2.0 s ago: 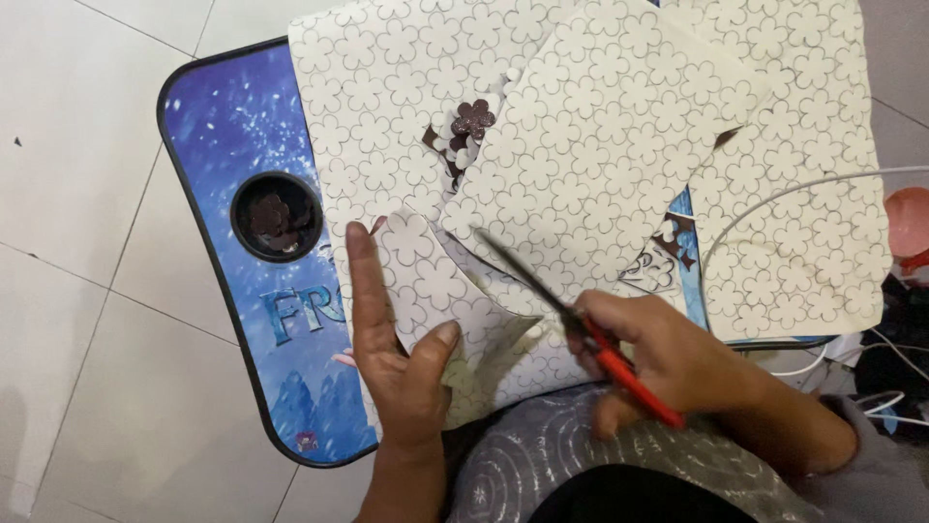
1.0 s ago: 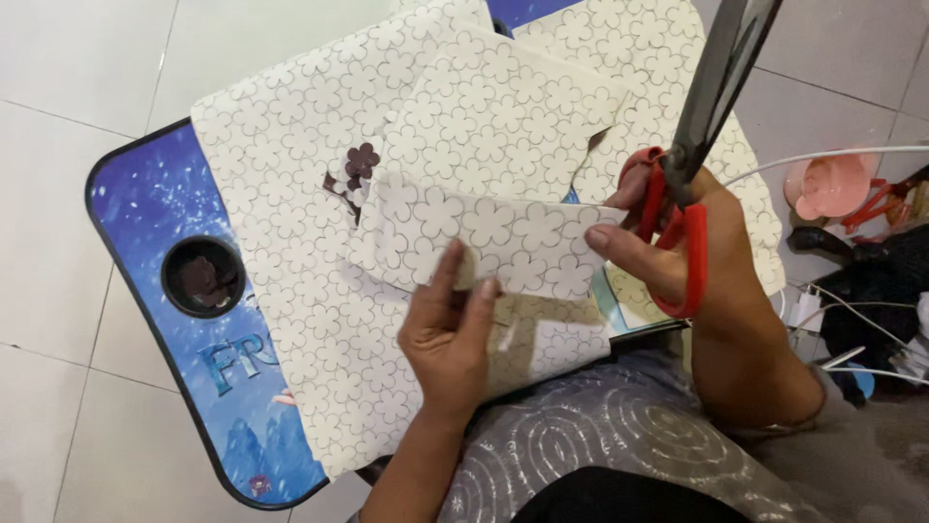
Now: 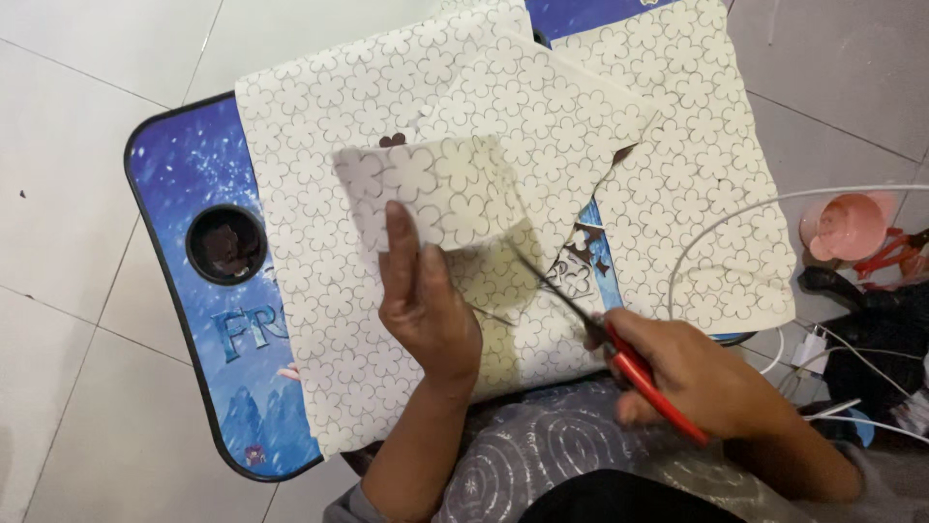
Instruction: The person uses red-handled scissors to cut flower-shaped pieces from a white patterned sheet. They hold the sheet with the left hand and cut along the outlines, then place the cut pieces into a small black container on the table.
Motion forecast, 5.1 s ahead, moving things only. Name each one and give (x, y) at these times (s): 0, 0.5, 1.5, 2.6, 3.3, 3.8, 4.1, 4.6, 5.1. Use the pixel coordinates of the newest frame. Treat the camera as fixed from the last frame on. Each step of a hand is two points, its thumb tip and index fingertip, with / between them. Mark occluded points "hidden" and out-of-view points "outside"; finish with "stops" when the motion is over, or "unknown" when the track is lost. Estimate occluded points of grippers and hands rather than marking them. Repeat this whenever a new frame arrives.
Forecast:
red-handled scissors: (602, 334) (591, 333) (598, 351) (613, 354) (610, 354) (613, 356) (613, 363) (614, 365) (604, 358)
small flower-patterned sheet piece: (433, 193) (438, 224) (484, 246) (536, 279) (535, 282) (539, 286) stops
left hand: (435, 242)/(375, 206) (434, 279)/(375, 229) (453, 287)/(393, 237) (533, 317)/(507, 268) (535, 321)/(505, 265) (539, 324)/(490, 253) (548, 332)/(488, 251) (547, 330)/(496, 251) (526, 323)/(488, 265)
right hand: (616, 417)/(593, 346) (608, 403)/(578, 349) (589, 419)/(610, 356) (636, 423)/(594, 363) (646, 423)/(609, 382) (642, 435)/(599, 366) (649, 441)/(587, 348) (652, 436)/(615, 384) (645, 423)/(593, 377)

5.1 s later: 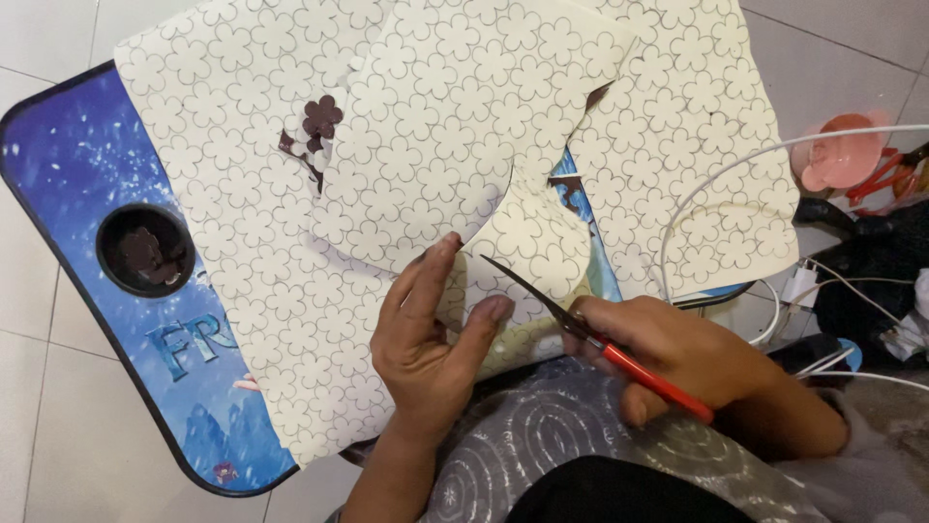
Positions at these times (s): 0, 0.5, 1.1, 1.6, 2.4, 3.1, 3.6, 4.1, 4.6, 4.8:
red-handled scissors: (588, 334) (577, 333) (567, 329) (569, 322) (575, 325) (556, 328) (525, 333) (485, 365) (560, 311) (573, 314)
small flower-patterned sheet piece: (515, 261) (507, 254) (504, 241) (502, 253) (510, 276) (495, 288) (474, 288) (273, 281) (416, 251) (452, 261)
flower-patterned sheet offcut: hidden hidden hidden hidden hidden hidden (496, 225) (450, 208) stops
left hand: (498, 304)/(446, 244) (499, 308)/(445, 270) (494, 303)/(442, 264) (481, 312)/(455, 265) (502, 330)/(480, 279) (508, 335)/(487, 285) (488, 332)/(460, 287) (315, 314)/(237, 279) (452, 288)/(413, 241) (486, 305)/(469, 254)
right hand: (637, 413)/(578, 351) (591, 380)/(563, 352) (613, 401)/(562, 357) (605, 410)/(575, 346) (615, 415)/(574, 338) (593, 394)/(544, 323) (552, 395)/(527, 357) (512, 449)/(491, 378) (587, 403)/(537, 316) (600, 399)/(546, 317)

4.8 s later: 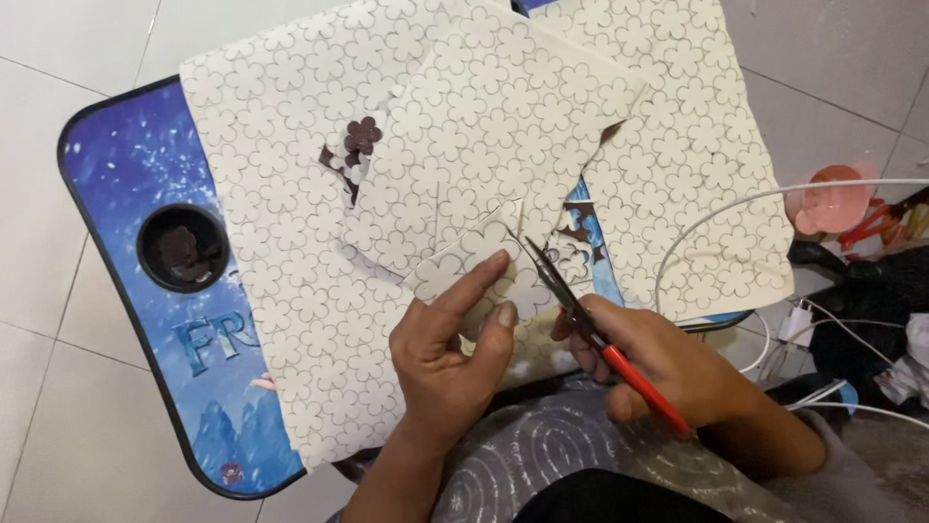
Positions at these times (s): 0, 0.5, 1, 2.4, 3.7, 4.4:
red-handled scissors: (588, 328) (601, 339) (602, 339) (608, 340) (611, 336) (604, 333)
small flower-patterned sheet piece: (479, 272) (510, 281) (512, 286) (535, 278) (564, 248) (573, 252)
left hand: (507, 315)/(495, 266) (546, 316)/(521, 268) (552, 321)/(528, 271) (545, 308)/(408, 228) (546, 300)/(420, 221) (526, 293)/(393, 223)
right hand: (615, 403)/(559, 333) (632, 418)/(567, 339) (633, 416)/(586, 349) (641, 413)/(571, 327) (665, 405)/(565, 328) (618, 388)/(604, 361)

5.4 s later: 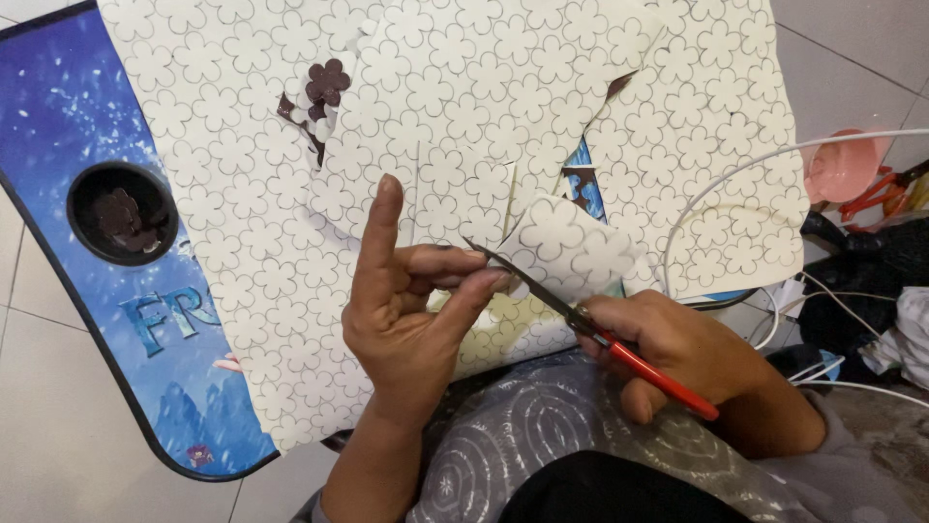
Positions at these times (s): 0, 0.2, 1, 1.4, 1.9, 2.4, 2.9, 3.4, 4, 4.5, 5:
red-handled scissors: (588, 328) (586, 321) (575, 314) (575, 312) (576, 317) (603, 323) (594, 321) (582, 318) (595, 306) (603, 307) (596, 309)
small flower-patterned sheet piece: (563, 250) (561, 234) (507, 252) (509, 255) (513, 260) (548, 268) (544, 257) (538, 247) (570, 230) (586, 239) (577, 244)
left hand: (493, 270)/(387, 185) (503, 279)/(404, 193) (526, 295)/(505, 268) (533, 302)/(521, 270) (523, 288)/(497, 256) (555, 296)/(527, 246) (535, 289)/(491, 227) (510, 280)/(457, 217) (539, 274)/(480, 205) (549, 284)/(492, 208) (522, 268)/(457, 201)
right hand: (639, 412)/(595, 356) (642, 404)/(585, 350) (633, 400)/(526, 305) (624, 403)/(529, 291) (620, 412)/(531, 286) (667, 417)/(552, 284) (663, 409)/(549, 295) (655, 407)/(576, 344) (644, 389)/(550, 305) (680, 390)/(569, 328) (647, 381)/(580, 339)

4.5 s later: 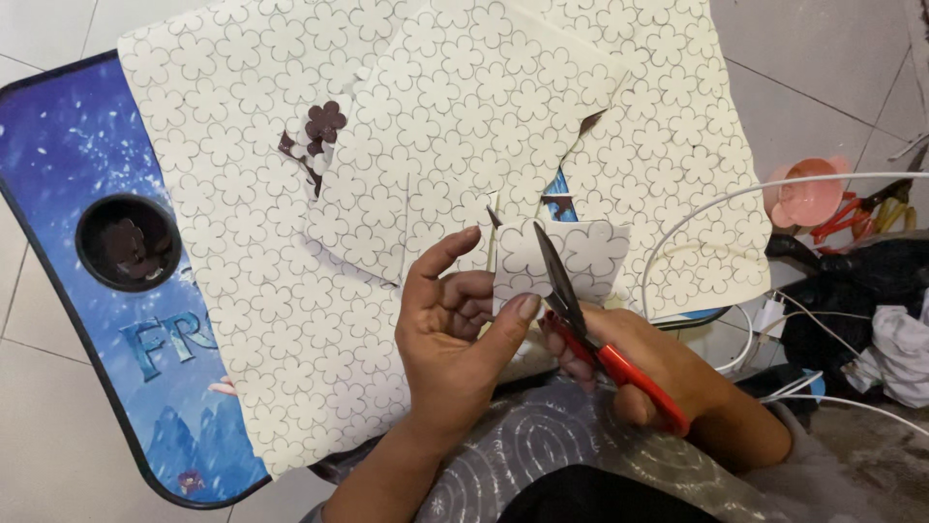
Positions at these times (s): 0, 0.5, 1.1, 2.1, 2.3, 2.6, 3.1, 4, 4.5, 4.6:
red-handled scissors: (578, 325) (572, 328) (575, 329) (577, 333) (579, 335) (579, 338) (573, 336) (555, 337) (550, 327) (550, 331)
small flower-patterned sheet piece: (559, 263) (551, 267) (560, 270) (549, 282) (554, 288) (552, 290) (551, 288) (519, 287) (534, 268) (533, 275)
left hand: (527, 304)/(473, 235) (501, 290)/(441, 229) (511, 302)/(444, 232) (510, 299)/(439, 230) (516, 303)/(450, 236) (514, 303)/(450, 238) (514, 306)/(447, 241) (474, 294)/(401, 229) (501, 313)/(453, 258) (499, 314)/(458, 272)
right hand: (642, 398)/(550, 347) (614, 392)/(560, 358) (644, 408)/(554, 351) (638, 406)/(552, 356) (641, 417)/(552, 351) (642, 425)/(553, 350) (626, 424)/(557, 355) (599, 424)/(565, 363) (610, 410)/(522, 335) (606, 414)/(532, 353)

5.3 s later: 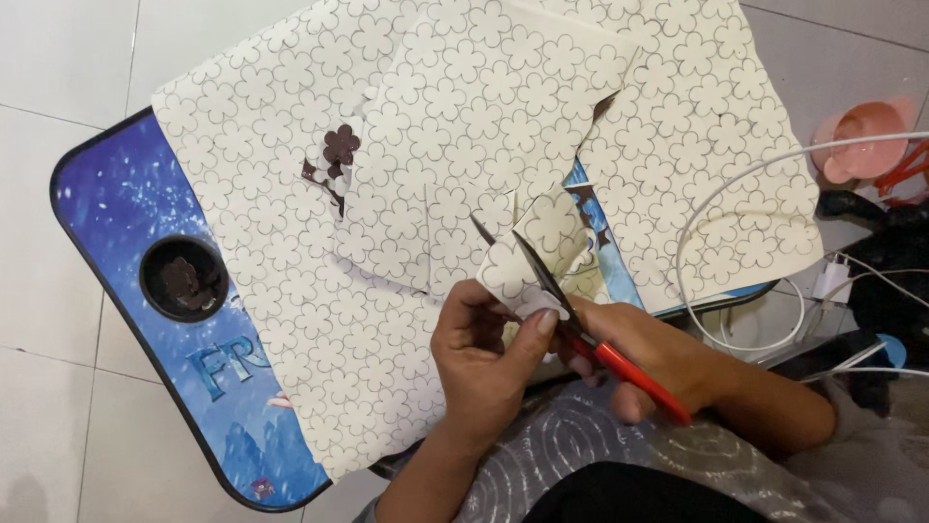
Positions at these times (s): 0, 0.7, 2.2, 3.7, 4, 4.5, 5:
red-handled scissors: (573, 325) (587, 328) (579, 329) (593, 307) (591, 309) (583, 313) (598, 314)
small flower-patterned sheet piece: (534, 259) (560, 262) (560, 276) (557, 267) (548, 275) (527, 260) (552, 276)
left hand: (544, 318)/(517, 293) (535, 308)/(510, 286) (505, 299)/(467, 262) (533, 292)/(482, 245) (518, 289)/(465, 245) (506, 273)/(454, 237) (541, 294)/(495, 243)
right hand: (636, 407)/(530, 306) (636, 420)/(542, 298) (656, 409)/(597, 366) (664, 387)/(588, 337) (658, 392)/(602, 344) (646, 396)/(570, 335) (659, 406)/(565, 317)

